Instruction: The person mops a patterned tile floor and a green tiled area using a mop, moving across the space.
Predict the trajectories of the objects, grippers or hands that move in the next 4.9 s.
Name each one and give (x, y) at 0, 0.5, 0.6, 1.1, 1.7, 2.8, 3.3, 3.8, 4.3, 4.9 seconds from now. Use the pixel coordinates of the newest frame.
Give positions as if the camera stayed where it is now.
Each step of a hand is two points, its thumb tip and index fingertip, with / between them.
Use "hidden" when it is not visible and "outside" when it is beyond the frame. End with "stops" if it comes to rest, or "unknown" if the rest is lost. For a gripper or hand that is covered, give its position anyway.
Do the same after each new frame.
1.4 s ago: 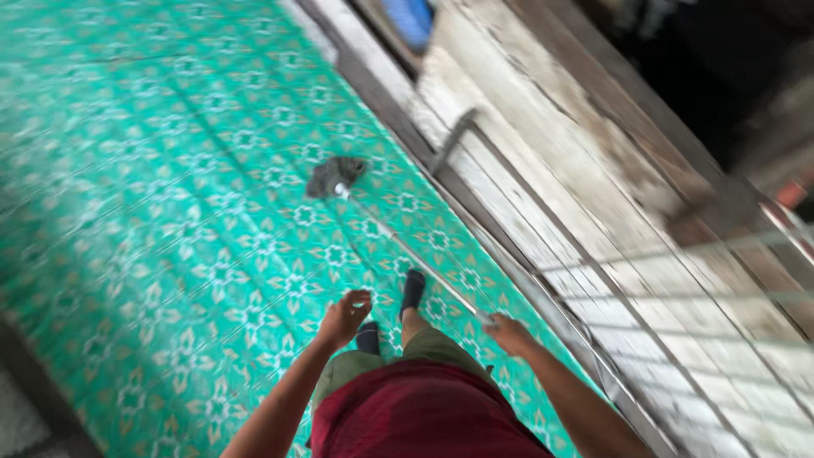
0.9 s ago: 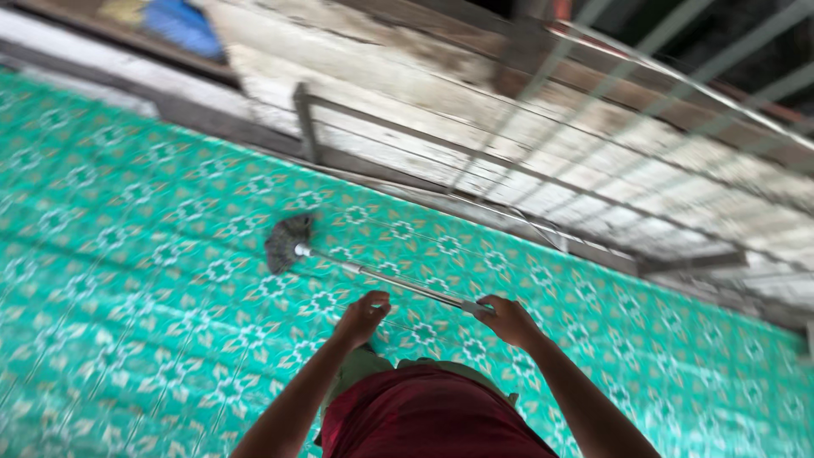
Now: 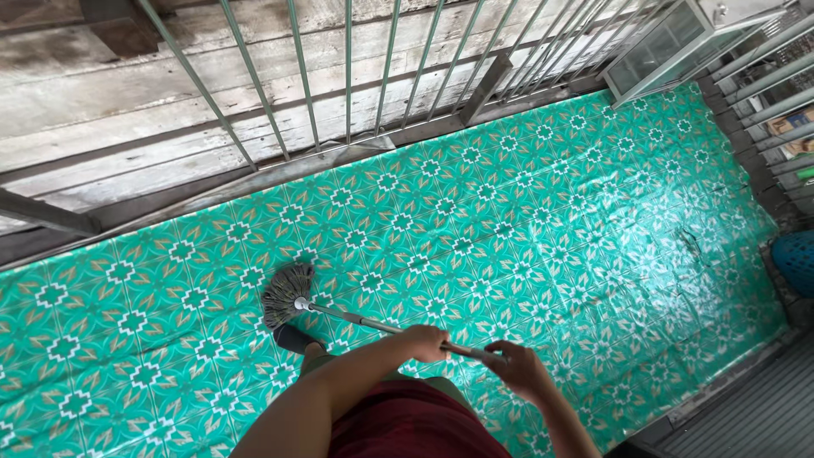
grey string mop with metal handle: (356, 319) (256, 305) (219, 299) (101, 309) outside outside outside outside hidden hidden
left hand: (448, 359)/(444, 345) (348, 304)/(346, 296) (313, 283)/(310, 275) (127, 282)/(122, 277) (105, 269)/(84, 256) outside outside outside outside unknown
right hand: (487, 358)/(478, 346) (370, 286)/(370, 280) (324, 254)/(326, 253) outside outside outside outside outside outside outside

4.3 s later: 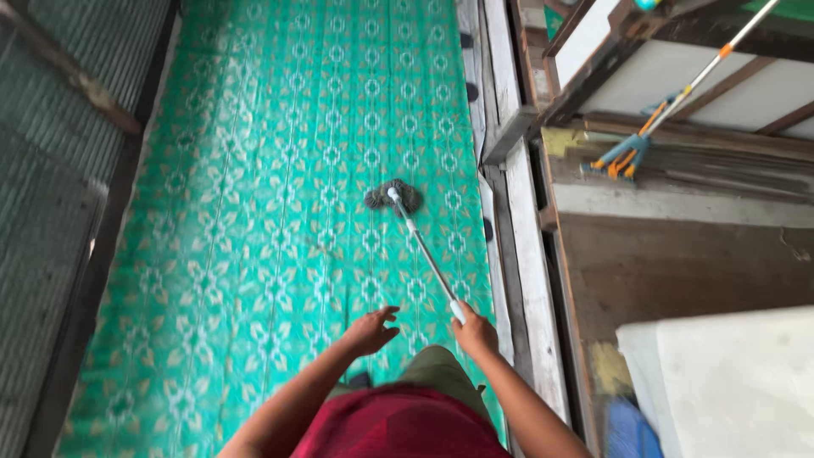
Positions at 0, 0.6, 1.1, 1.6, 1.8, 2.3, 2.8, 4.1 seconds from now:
grey string mop with metal handle: (415, 233) (405, 148) (392, 86) (404, 10) outside outside outside outside
left hand: (396, 335)/(396, 311) (378, 221)/(375, 215) (369, 140)/(368, 140) (376, 60)/(375, 63) (376, 45)/(376, 47) (383, 13)/(382, 16) outside outside
right hand: (453, 323)/(459, 304) (439, 215)/(443, 196) (422, 132)/(427, 122) (433, 24)/(435, 27) outside outside outside outside

